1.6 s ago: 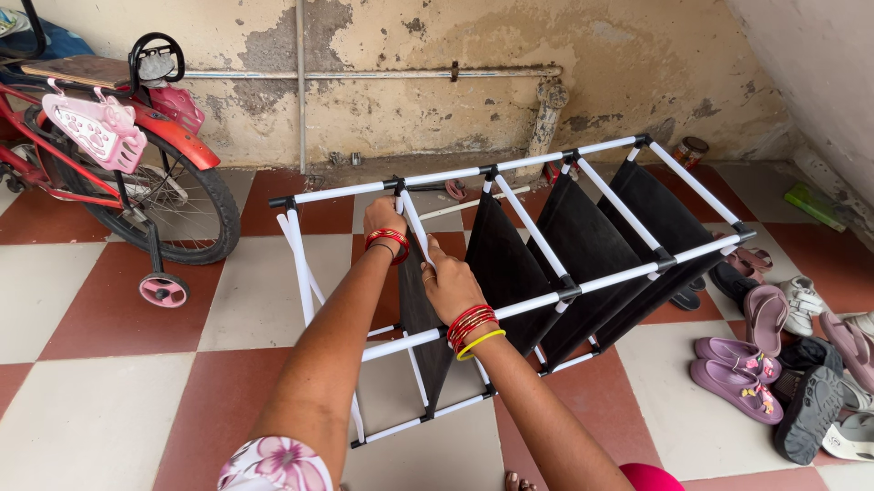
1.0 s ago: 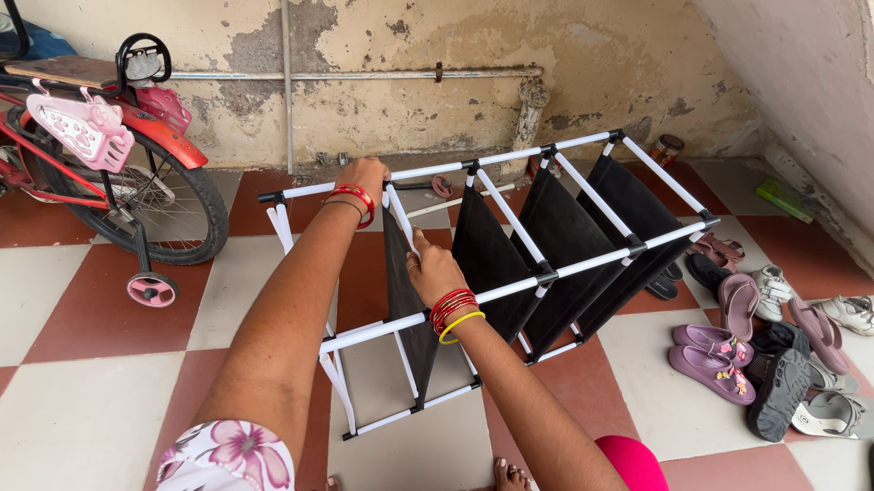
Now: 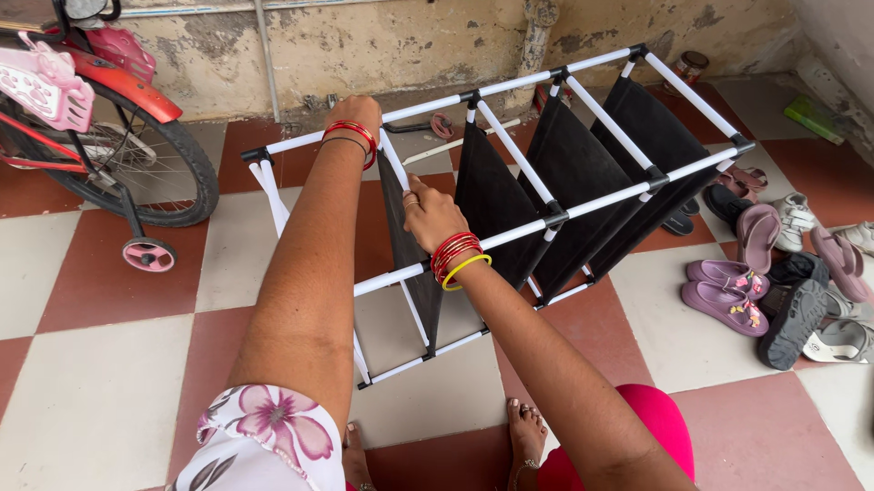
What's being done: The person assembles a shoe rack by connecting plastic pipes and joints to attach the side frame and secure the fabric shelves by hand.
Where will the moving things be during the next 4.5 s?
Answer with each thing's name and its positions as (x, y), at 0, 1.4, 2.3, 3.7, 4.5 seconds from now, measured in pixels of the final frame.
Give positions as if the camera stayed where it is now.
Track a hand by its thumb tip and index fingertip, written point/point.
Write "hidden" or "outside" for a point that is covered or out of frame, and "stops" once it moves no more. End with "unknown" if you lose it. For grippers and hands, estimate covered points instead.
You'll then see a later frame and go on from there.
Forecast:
white pipe shoe rack with black fabric shelves: (498, 215) (513, 228) (528, 219) (517, 215) (517, 215)
left hand: (369, 129)/(374, 124) (304, 236)/(330, 201) (402, 284)/(399, 257) (395, 267)/(402, 260) (393, 267)/(400, 260)
right hand: (410, 193)/(410, 177) (422, 189)/(432, 185) (406, 202)/(407, 190) (363, 272)/(368, 255) (363, 274)/(370, 256)

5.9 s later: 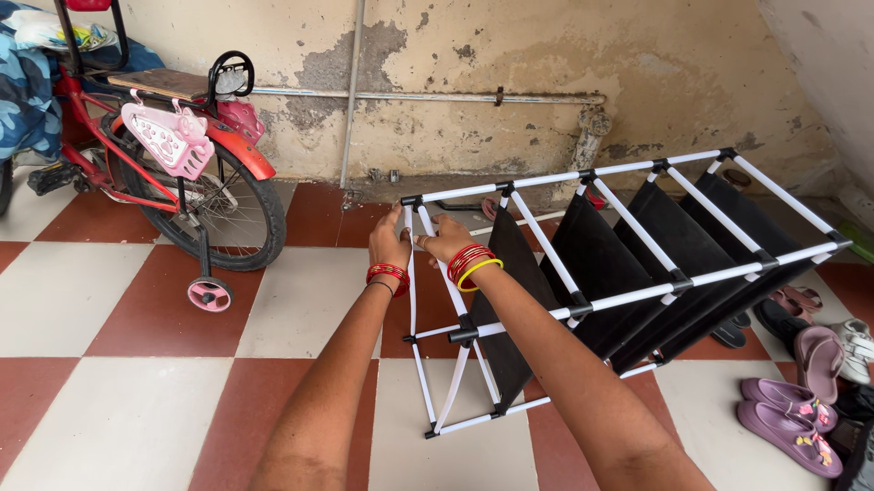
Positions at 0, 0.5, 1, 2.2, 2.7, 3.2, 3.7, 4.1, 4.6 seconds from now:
white pipe shoe rack with black fabric shelves: (601, 280) (594, 275) (593, 275) (587, 270) (586, 272) (588, 271) (602, 280) (598, 289) (600, 301)
left hand: (403, 231)/(397, 203) (407, 219)/(408, 215) (412, 218)/(409, 211) (407, 215)/(405, 214) (415, 223)/(410, 222) (389, 214)/(411, 188) (406, 213)/(413, 187) (413, 264)/(415, 262) (449, 260)/(438, 283)
right hand: (416, 241)/(439, 222) (419, 233)/(420, 230) (420, 232)/(418, 220) (416, 233)/(413, 216) (415, 234)/(415, 226) (416, 235)/(416, 220) (420, 229)/(426, 211) (430, 247)/(452, 258) (441, 311)/(453, 300)

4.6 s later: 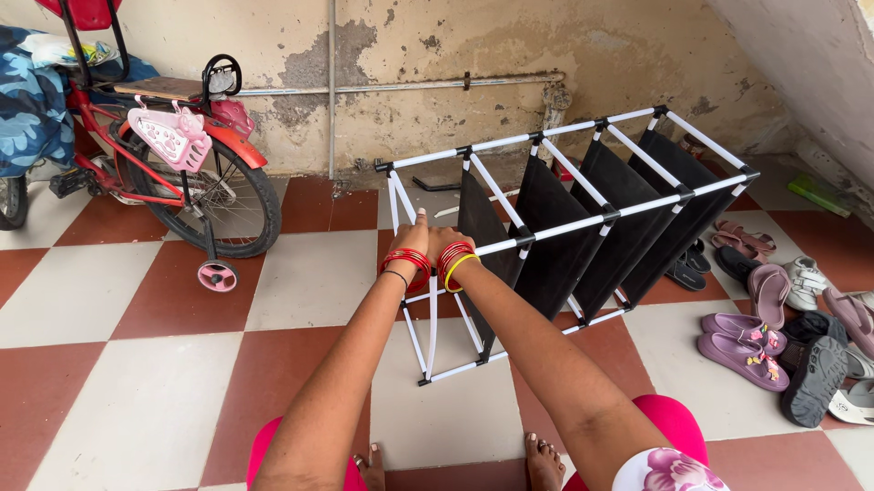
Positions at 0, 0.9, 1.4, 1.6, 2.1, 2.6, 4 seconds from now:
white pipe shoe rack with black fabric shelves: (553, 235) (554, 226) (558, 214) (557, 216) (545, 224) (503, 244) (499, 243)
left hand: (424, 210)/(419, 235) (403, 214)/(430, 247) (405, 217)/(433, 241) (402, 217)/(429, 235) (408, 226)/(411, 242) (335, 241)/(340, 258) (451, 226)/(405, 224)
right hand: (421, 254)/(431, 247) (423, 237)/(438, 250) (422, 218)/(436, 243) (424, 216)/(437, 240) (465, 202)/(462, 190) (428, 210)/(443, 196) (413, 238)/(426, 225)

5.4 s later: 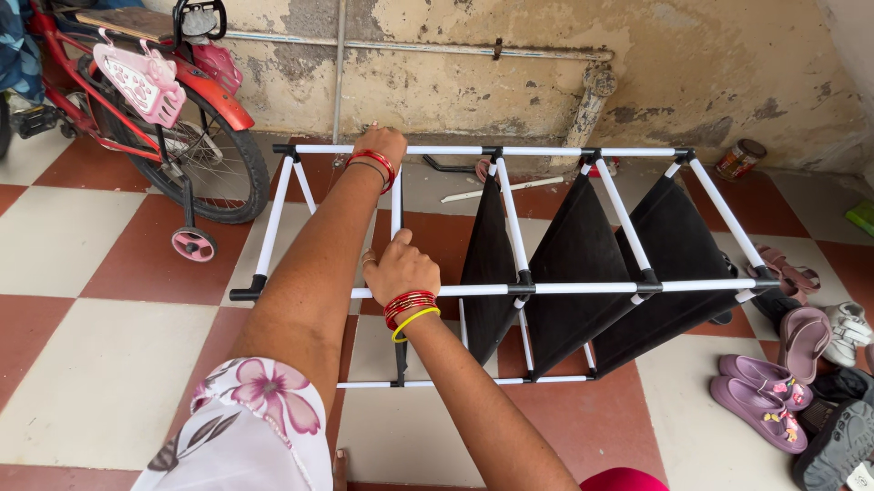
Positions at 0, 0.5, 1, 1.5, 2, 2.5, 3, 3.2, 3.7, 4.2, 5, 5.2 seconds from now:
white pipe shoe rack with black fabric shelves: (494, 270) (490, 277) (478, 296) (467, 298) (415, 298) (420, 291) (424, 283) (421, 282) (422, 275) (423, 275) (417, 287) (408, 294)
left hand: (390, 163)/(392, 156) (406, 195)/(406, 191) (388, 244)/(376, 262) (373, 270)/(356, 293) (302, 271)/(297, 294) (299, 270)/(294, 300) (310, 266)/(292, 243) (356, 218)/(370, 190) (400, 172)/(417, 149) (414, 164)/(416, 169) (411, 240)/(399, 269) (420, 264)/(396, 294)
right hand: (367, 254)/(402, 255) (383, 243)/(405, 251) (386, 244)/(400, 213) (496, 235)/(504, 229) (421, 244)/(434, 232) (402, 228)/(431, 250) (397, 240)/(441, 218) (398, 244)/(439, 217) (390, 250)/(429, 234) (390, 252)/(436, 226) (431, 236)/(434, 211) (500, 242)/(504, 214)

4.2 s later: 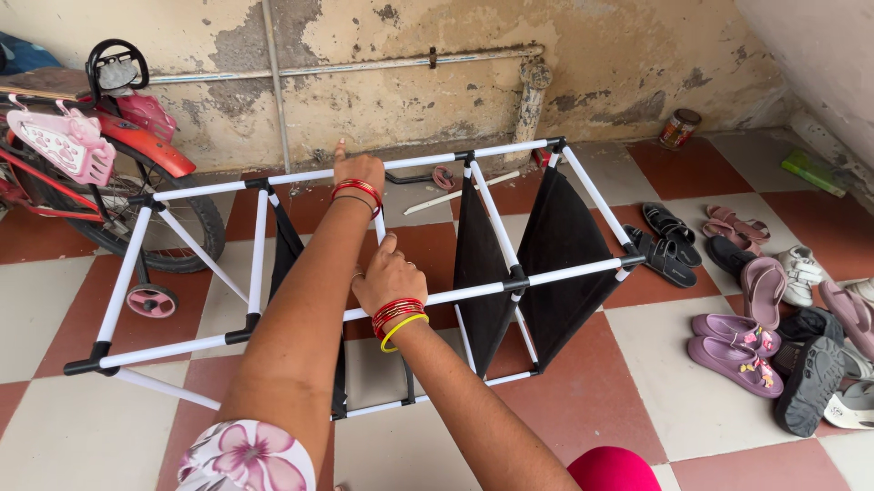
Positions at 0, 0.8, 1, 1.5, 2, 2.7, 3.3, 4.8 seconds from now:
white pipe shoe rack with black fabric shelves: (393, 286) (388, 300) (379, 309) (377, 312) (377, 309) (376, 303) (380, 301) (373, 311)
left hand: (367, 177)/(370, 181) (374, 254)/(368, 284) (385, 276)/(367, 311) (374, 284)/(350, 321) (370, 281)/(350, 297) (435, 188)/(452, 161) (442, 183)/(454, 174) (470, 271)/(455, 303)
right hand: (354, 269)/(397, 236) (393, 246)/(393, 221) (462, 241)/(462, 213) (460, 241)/(492, 228) (457, 236)/(487, 247) (450, 260)/(486, 252) (453, 265)/(486, 259) (589, 211)/(598, 225)

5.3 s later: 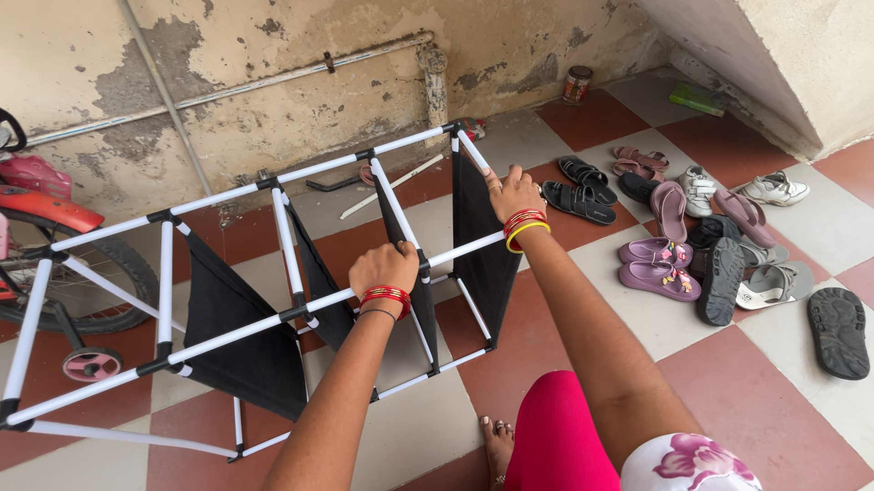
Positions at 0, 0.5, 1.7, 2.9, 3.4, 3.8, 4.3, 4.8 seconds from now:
white pipe shoe rack with black fabric shelves: (317, 293) (323, 290) (327, 290) (327, 301) (320, 278) (301, 238) (316, 218) (323, 223)
left hand: (400, 242)/(398, 276) (405, 242)/(403, 273) (417, 237)/(412, 246) (210, 302)/(212, 307) (223, 208)/(197, 219) (261, 169)/(220, 157) (300, 192)/(263, 121) (267, 253)/(251, 204)
right hand: (488, 169)/(514, 172) (467, 172)/(468, 122) (420, 180)/(418, 162) (356, 263)/(360, 257) (381, 214)/(379, 207) (410, 192)/(402, 191) (449, 196)/(443, 190) (443, 179)/(431, 142)

